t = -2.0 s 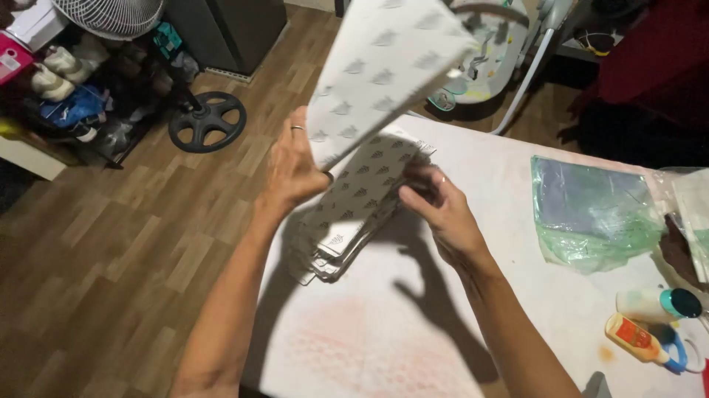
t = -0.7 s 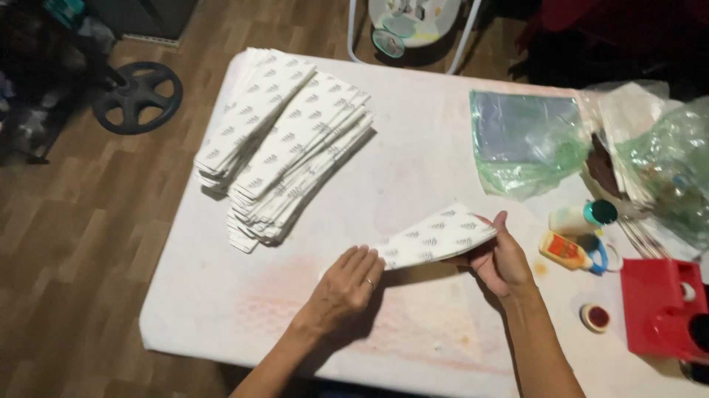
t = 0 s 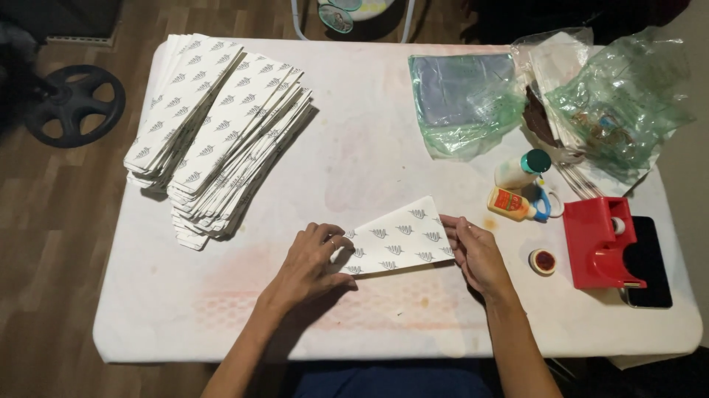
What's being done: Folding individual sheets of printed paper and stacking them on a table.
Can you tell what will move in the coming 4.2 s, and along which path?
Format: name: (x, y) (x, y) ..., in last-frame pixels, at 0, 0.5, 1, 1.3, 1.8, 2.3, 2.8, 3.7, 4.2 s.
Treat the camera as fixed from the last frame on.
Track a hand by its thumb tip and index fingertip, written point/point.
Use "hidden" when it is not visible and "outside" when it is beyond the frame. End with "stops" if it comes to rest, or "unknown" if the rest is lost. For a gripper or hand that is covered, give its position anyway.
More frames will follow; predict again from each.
dark grey cloth: hidden (493, 283) (630, 158) (537, 112) (518, 122) stops
bunch of white printed paper sheets: (393, 240) (380, 234) (379, 233) (379, 235) (376, 250) (381, 278) (330, 282) (276, 266) (400, 287)
left hand: (355, 283)/(349, 249) (341, 267)/(344, 245) (336, 267)/(343, 249) (332, 274)/(339, 250) (327, 279)/(338, 258) (325, 315)/(335, 261) (277, 333)/(272, 273) (239, 339)/(218, 276) (348, 325)/(353, 273)
right hand: (459, 216)/(437, 215) (491, 294)/(494, 277) (630, 166)/(643, 150) (561, 111)/(571, 90) (442, 242)/(439, 217) (437, 261)/(441, 254) (405, 259)/(400, 249) (388, 319)/(391, 302) (466, 278)/(458, 263)

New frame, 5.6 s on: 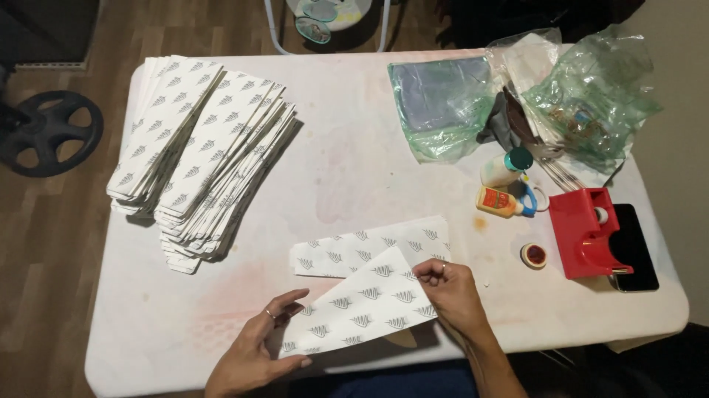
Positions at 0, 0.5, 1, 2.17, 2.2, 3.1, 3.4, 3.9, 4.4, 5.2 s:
bunch of white printed paper sheets: (360, 307) (267, 318) (292, 259) (369, 244) (377, 245) (300, 300) (225, 311) (372, 294) (203, 323) (388, 266)
left hand: (311, 361)/(307, 295) (225, 388)/(210, 318) (264, 335)/(265, 270) (347, 286)/(340, 249) (347, 292)/(341, 253) (253, 355)/(248, 296) (170, 360)/(177, 329) (322, 351)/(326, 284) (155, 385)/(161, 342) (312, 315)/(310, 262)
right hand: (408, 282)/(409, 276) (456, 264)/(453, 258) (465, 236)/(458, 226) (471, 223)/(464, 209) (470, 223)/(462, 209) (463, 252)/(463, 244) (468, 241)/(466, 233) (420, 283)/(422, 256) (474, 243)/(465, 239) (456, 262)/(460, 248)

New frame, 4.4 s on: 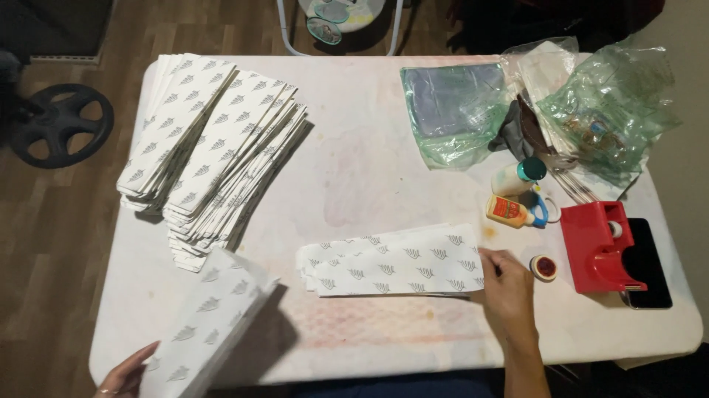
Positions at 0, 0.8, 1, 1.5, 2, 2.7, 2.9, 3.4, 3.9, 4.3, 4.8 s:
bunch of white printed paper sheets: (205, 326) (396, 278) (387, 273) (373, 274) (373, 274) (373, 274) (373, 274) hidden hidden hidden hidden
bunch of white printed paper sheets: (227, 138) (227, 138) (227, 138) (227, 138) (227, 138) (233, 133) (274, 164) (381, 282) (261, 303) (330, 308) (317, 316)
left hand: (155, 387)/(162, 343) (316, 324)/(316, 270) (334, 311)/(324, 256) (344, 298)/(362, 237) (235, 170)/(201, 150) (256, 180)/(190, 150) (279, 223)/(237, 185) (337, 328)/(337, 283) (220, 361)/(211, 307) (287, 361)/(286, 308) (275, 368)/(274, 320)
right hand: (483, 256)/(474, 252) (464, 275)/(468, 260) (493, 257)/(496, 240) (424, 300)/(400, 232) (388, 283)/(378, 247) (400, 273)/(395, 231) (435, 243)/(421, 220) (436, 259)/(436, 247) (468, 260)/(469, 253) (407, 285)/(407, 268) (439, 276)/(438, 262)

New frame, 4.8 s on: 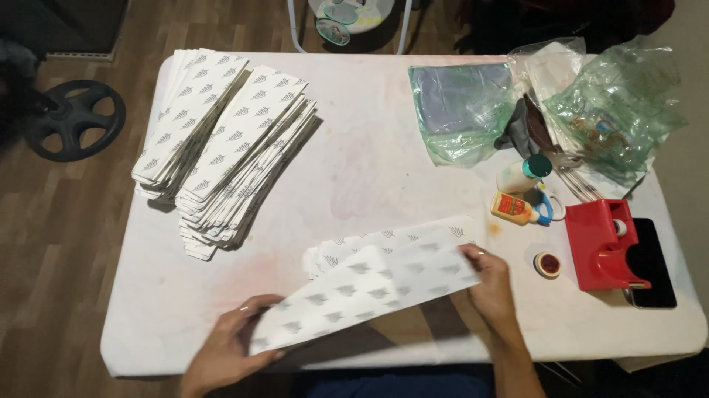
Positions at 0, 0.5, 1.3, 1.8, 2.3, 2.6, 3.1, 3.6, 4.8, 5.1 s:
bunch of white printed paper sheets: (327, 301) (328, 312) (354, 303) (281, 315) (354, 305) (235, 323) (361, 307) (235, 314) (425, 255) (412, 253)
left hand: (284, 351)/(284, 305) (286, 364)/(285, 313) (305, 354)/(308, 303) (240, 378)/(231, 325) (305, 357)/(306, 305) (202, 387)/(188, 337) (306, 358)/(308, 306) (204, 378)/(184, 326) (392, 319)/(388, 220) (364, 277)/(382, 222)
right hand: (447, 268)/(446, 254) (421, 280)/(422, 267) (432, 280)/(431, 264) (480, 249)/(481, 243) (428, 288)/(428, 269) (476, 263)/(479, 243) (410, 293)/(410, 274) (490, 249)/(483, 239) (488, 267)/(490, 273) (445, 284)/(451, 217)

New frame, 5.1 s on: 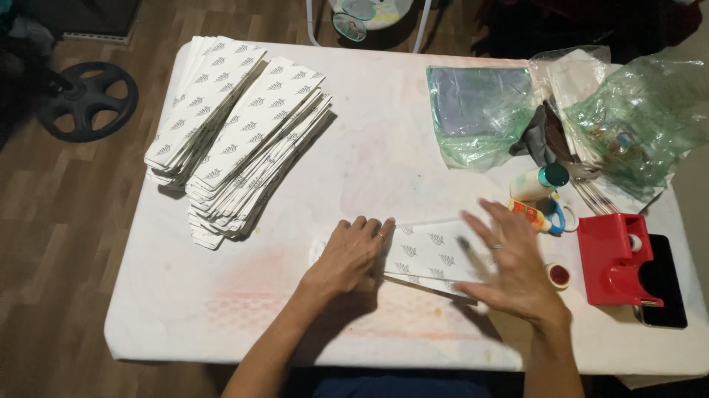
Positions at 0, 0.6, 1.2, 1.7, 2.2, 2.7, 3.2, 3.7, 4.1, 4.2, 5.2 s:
bunch of white printed paper sheets: (421, 254) (400, 260) (400, 260) (400, 260) hidden hidden hidden hidden hidden hidden hidden
bunch of white printed paper sheets: (258, 119) (258, 119) (260, 109) (353, 190) (386, 265) (212, 288) (368, 296) (278, 309) (328, 316) (334, 316) (367, 311)
left hand: (370, 276)/(391, 221) (386, 287)/(380, 204) (273, 143)/(227, 143) (319, 232)/(300, 177) (334, 300)/(335, 240) (187, 353)/(150, 304) (323, 338)/(315, 273) (235, 369)/(215, 304) (278, 364)/(270, 296) (281, 363)/(275, 295) (313, 355)/(308, 285)
right hand: (452, 287)/(463, 220) (411, 307)/(404, 231) (403, 280)/(399, 231) (466, 199)/(453, 181) (448, 247)/(448, 237) (486, 246)/(484, 241) (434, 276)/(432, 267) (454, 262)/(449, 253) (429, 275)/(425, 266) (423, 283)/(417, 269) (430, 287)/(428, 273)

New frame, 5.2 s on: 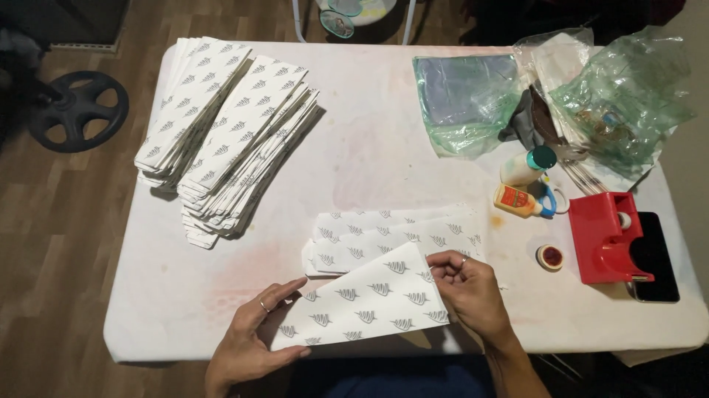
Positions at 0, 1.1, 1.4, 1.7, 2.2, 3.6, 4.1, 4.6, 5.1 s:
bunch of white printed paper sheets: (363, 302) (356, 315) (361, 308) (337, 308) (330, 320) (364, 311) (206, 334) (392, 288) (409, 253)
left hand: (313, 348)/(304, 279) (303, 357)/(299, 288) (312, 354)/(305, 284) (286, 358)/(278, 291) (279, 373)/(271, 300) (311, 356)/(306, 288) outside/(138, 345) (337, 323)/(336, 259) (385, 311)/(395, 212)
right hand: (426, 276)/(424, 262) (416, 286)/(418, 264) (427, 278)/(426, 268) (455, 261)/(456, 248) (423, 282)/(425, 265) (432, 283)/(431, 271) (502, 238)/(502, 222) (458, 273)/(451, 269) (424, 314)/(421, 218)

